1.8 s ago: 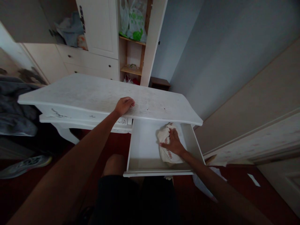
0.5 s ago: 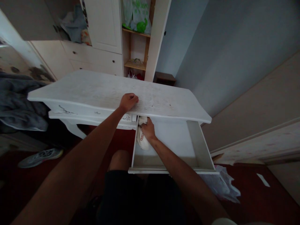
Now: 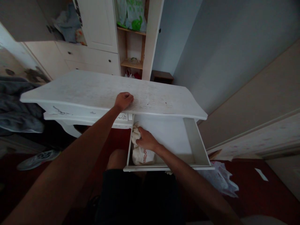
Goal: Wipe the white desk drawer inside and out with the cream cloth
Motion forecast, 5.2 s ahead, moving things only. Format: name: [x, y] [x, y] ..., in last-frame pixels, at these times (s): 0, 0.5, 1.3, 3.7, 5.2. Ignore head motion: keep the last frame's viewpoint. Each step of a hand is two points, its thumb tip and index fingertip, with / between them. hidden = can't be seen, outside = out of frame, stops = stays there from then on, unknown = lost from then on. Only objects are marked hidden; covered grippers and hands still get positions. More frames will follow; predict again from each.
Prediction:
cream cloth with red pattern: [142, 149] [135, 148] [135, 126] [187, 160] [147, 146]
right hand: [137, 141]/[134, 135] [137, 159]/[127, 148] [140, 129]/[131, 123] [172, 153]/[172, 152] [144, 154]/[136, 134]

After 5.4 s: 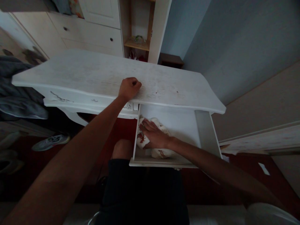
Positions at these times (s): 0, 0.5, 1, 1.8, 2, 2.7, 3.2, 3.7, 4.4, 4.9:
cream cloth with red pattern: [154, 137] [157, 140] [195, 140] [180, 136] [176, 135] [146, 147] [152, 144] [156, 125] [118, 154] [123, 121]
left hand: [138, 84]/[139, 88] [138, 84]/[138, 88] [138, 84]/[139, 88] [138, 84]/[139, 88] [138, 84]/[138, 88] [137, 84]/[138, 88] [137, 92]/[139, 97] [142, 147]/[125, 127] [113, 145]/[125, 136] [124, 121]/[122, 109]
right hand: [144, 149]/[138, 126] [154, 151]/[144, 148] [194, 145]/[183, 141] unknown

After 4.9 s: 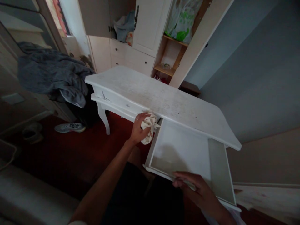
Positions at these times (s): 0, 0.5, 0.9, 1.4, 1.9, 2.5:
cream cloth with red pattern: [149, 128] [147, 145] [145, 157] hidden hidden [182, 170]
left hand: [149, 128]/[151, 118] [147, 148]/[150, 139] [147, 159]/[148, 153] unknown
right hand: [178, 183]/[170, 177] [186, 188]/[182, 191] [187, 187]/[183, 193] [187, 187]/[182, 193] [187, 186]/[180, 190] [181, 185]/[174, 189]

